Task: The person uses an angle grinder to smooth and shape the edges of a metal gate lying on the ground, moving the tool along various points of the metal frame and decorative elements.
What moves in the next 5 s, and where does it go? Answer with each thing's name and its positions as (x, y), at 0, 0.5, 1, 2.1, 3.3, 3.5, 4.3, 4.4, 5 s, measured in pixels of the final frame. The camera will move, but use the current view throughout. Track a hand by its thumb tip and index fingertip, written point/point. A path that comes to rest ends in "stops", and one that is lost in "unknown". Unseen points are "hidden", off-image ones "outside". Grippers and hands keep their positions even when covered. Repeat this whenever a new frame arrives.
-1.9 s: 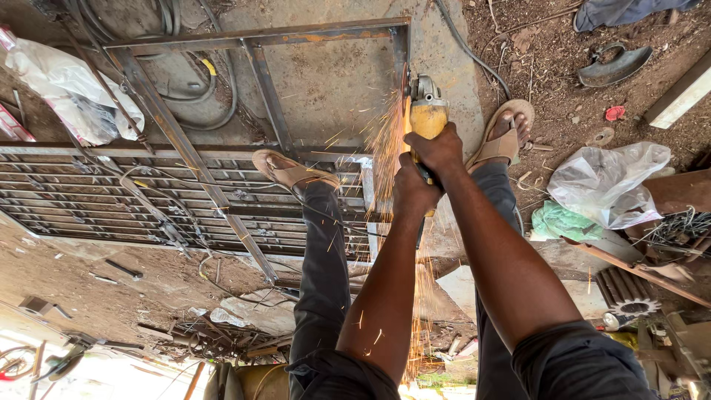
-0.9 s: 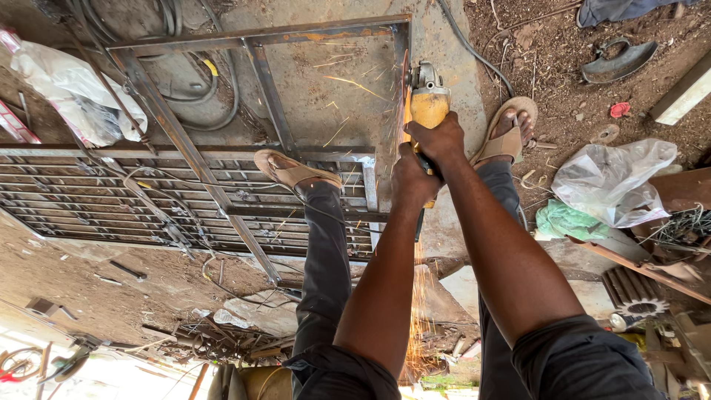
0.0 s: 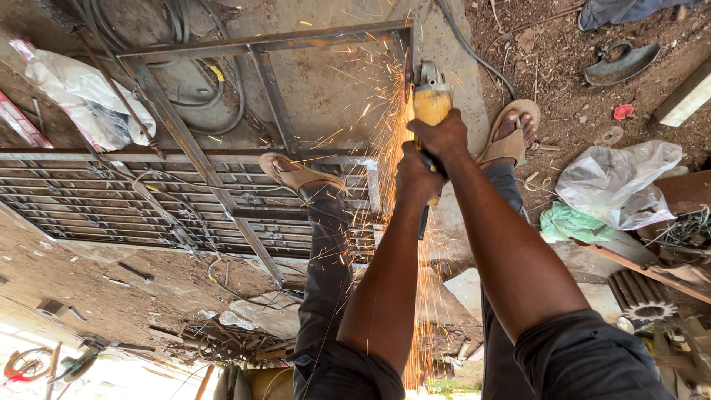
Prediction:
yellow angle grinder: (431, 112) (431, 131) (431, 115) (430, 126) (430, 127) (430, 126) (430, 120) (430, 117) (429, 124)
left hand: (453, 166)/(417, 149) (451, 188)/(416, 168) (450, 174)/(414, 154) (451, 184)/(415, 165) (450, 187)/(414, 164) (450, 185)/(414, 163) (452, 177)/(415, 158) (451, 175)/(414, 155) (451, 181)/(415, 162)
right hand: (411, 126)/(448, 119) (411, 144)/(445, 136) (410, 129)/(446, 121) (410, 142)/(446, 134) (410, 142)/(443, 134) (410, 140)/(443, 132) (410, 136)/(444, 127) (410, 132)/(445, 124) (409, 139)/(444, 132)

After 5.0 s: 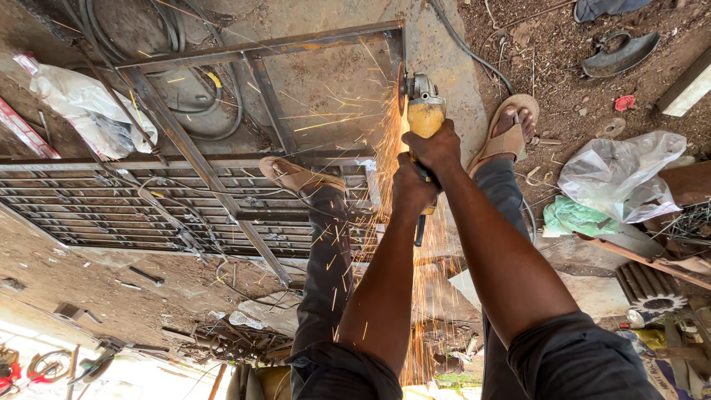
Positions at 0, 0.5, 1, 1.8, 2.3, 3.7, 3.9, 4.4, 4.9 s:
yellow angle grinder: (425, 122) (425, 115) (426, 132) (427, 116) (426, 117) (425, 124) (425, 114) (440, 181) (524, 189)
left hand: (449, 179)/(412, 161) (447, 174)/(412, 155) (447, 189)/(411, 169) (449, 176)/(412, 157) (450, 176)/(413, 158) (448, 181)/(411, 156) (446, 175)/(408, 151) (460, 236)/(425, 214) (538, 257)/(494, 225)
right hand: (406, 138)/(441, 129) (407, 130)/(442, 121) (407, 147)/(442, 139) (407, 133)/(441, 125) (408, 133)/(441, 127) (405, 134)/(431, 143) (405, 126)/(431, 136) (421, 188)/(432, 190) (502, 200)/(506, 192)

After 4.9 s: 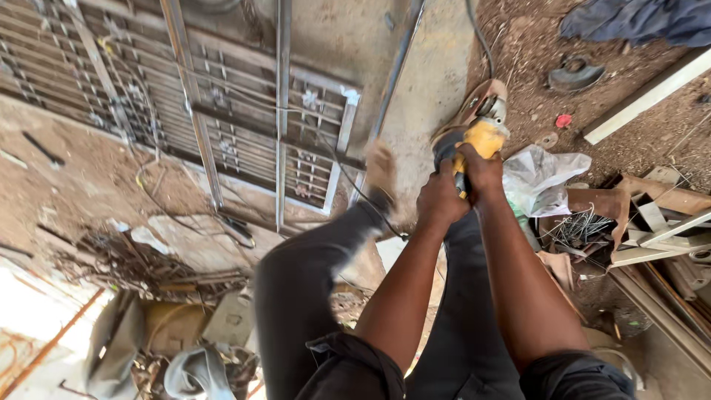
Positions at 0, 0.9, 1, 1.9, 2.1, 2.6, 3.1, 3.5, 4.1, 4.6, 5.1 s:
yellow angle grinder: (481, 140) (368, 220) (368, 211) (372, 197) (372, 194) (373, 190) (371, 191) (372, 190) (375, 183) (370, 192) (375, 180)
left hand: (473, 198)/(448, 165) (367, 266)/(347, 235) (369, 252)/(350, 221) (370, 232)/(356, 214) (373, 231)/(357, 212) (372, 225)/(357, 208) (370, 228)/(355, 209) (371, 228)/(356, 208) (373, 224)/(357, 202) (369, 230)/(353, 210) (375, 222)/(359, 200)
right hand: (461, 146)/(465, 142) (355, 222)/(359, 220) (357, 215)/(362, 212) (359, 202)/(377, 195) (360, 199)/(378, 195) (359, 193)/(380, 190) (358, 195)/(377, 195) (358, 194)/(378, 194) (360, 186)/(382, 187) (357, 195)/(376, 195) (361, 184)/(383, 185)

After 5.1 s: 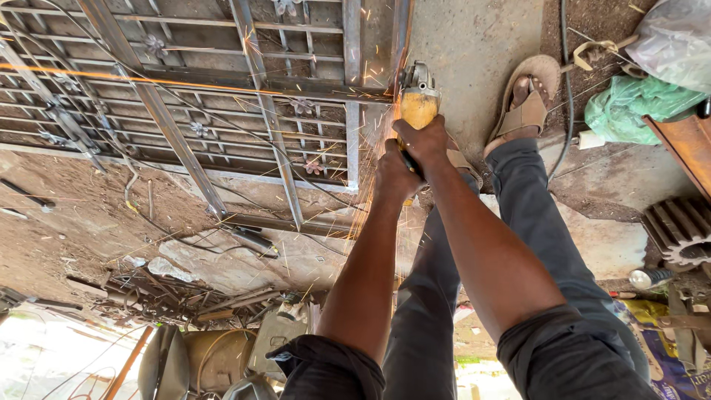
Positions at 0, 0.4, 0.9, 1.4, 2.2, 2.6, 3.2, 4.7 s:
yellow angle grinder: (418, 112) (418, 114) (418, 117) (417, 122) (415, 154) (417, 122) (420, 116) (418, 124)
left hand: (433, 177)/(400, 149) (433, 180)/(399, 151) (431, 182)/(398, 154) (432, 186)/(396, 157) (425, 205)/(396, 179) (425, 185)/(399, 157) (432, 182)/(401, 156) (436, 186)/(401, 158)
right hand: (397, 124)/(430, 122) (397, 125)/(430, 123) (395, 129)/(430, 127) (396, 133)/(426, 133) (398, 161)/(419, 152) (396, 133)/(427, 131) (401, 129)/(428, 128) (397, 133)/(414, 134)

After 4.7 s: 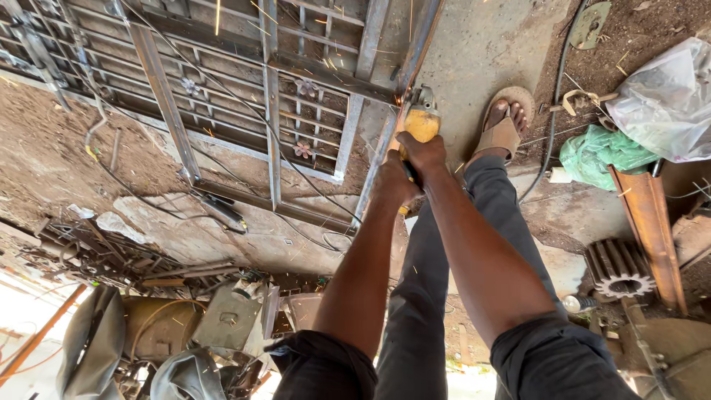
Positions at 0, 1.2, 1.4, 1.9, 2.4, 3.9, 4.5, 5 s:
yellow angle grinder: (420, 129) (381, 209) (347, 235) (335, 262) (329, 209) (335, 197) (337, 194) (335, 202)
left hand: (426, 191)/(397, 158) (434, 256)/(402, 241) (386, 263)/(370, 256) (349, 274)/(359, 274) (353, 260)/(368, 251) (347, 279)/(360, 269) stops
right hand: (398, 133)/(413, 138) (377, 234)/(384, 200) (352, 253)/(351, 217) (348, 277)/(342, 257) (339, 214)/(330, 205) (345, 201)/(339, 194) (348, 199)/(339, 191) (346, 207)/(338, 199)

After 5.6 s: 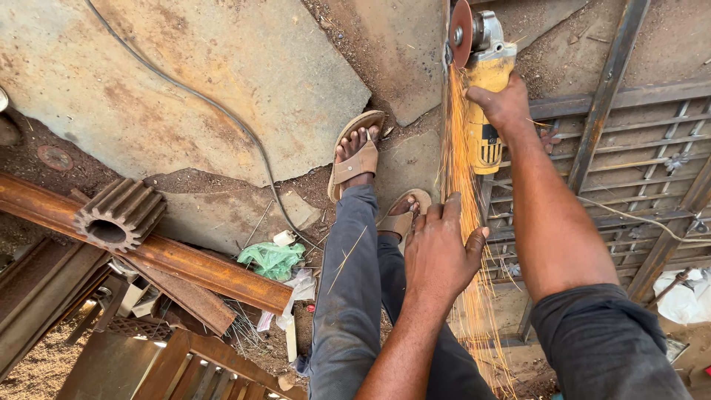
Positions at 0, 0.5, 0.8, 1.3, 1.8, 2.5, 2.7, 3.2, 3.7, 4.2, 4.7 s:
yellow angle grinder: (488, 84) (488, 95) (488, 105) (486, 110) (487, 94) (487, 94) (487, 100) (487, 104) (488, 105) (487, 125) (492, 102)
right hand: (469, 93)/(483, 76) (470, 103)/(484, 86) (471, 113)/(484, 99) (468, 117)/(479, 98) (469, 101)/(478, 86) (471, 104)/(480, 92) (469, 108)/(481, 91) (468, 112)/(480, 94) (471, 114)/(478, 99) (472, 135)/(477, 124) (476, 113)/(482, 101)

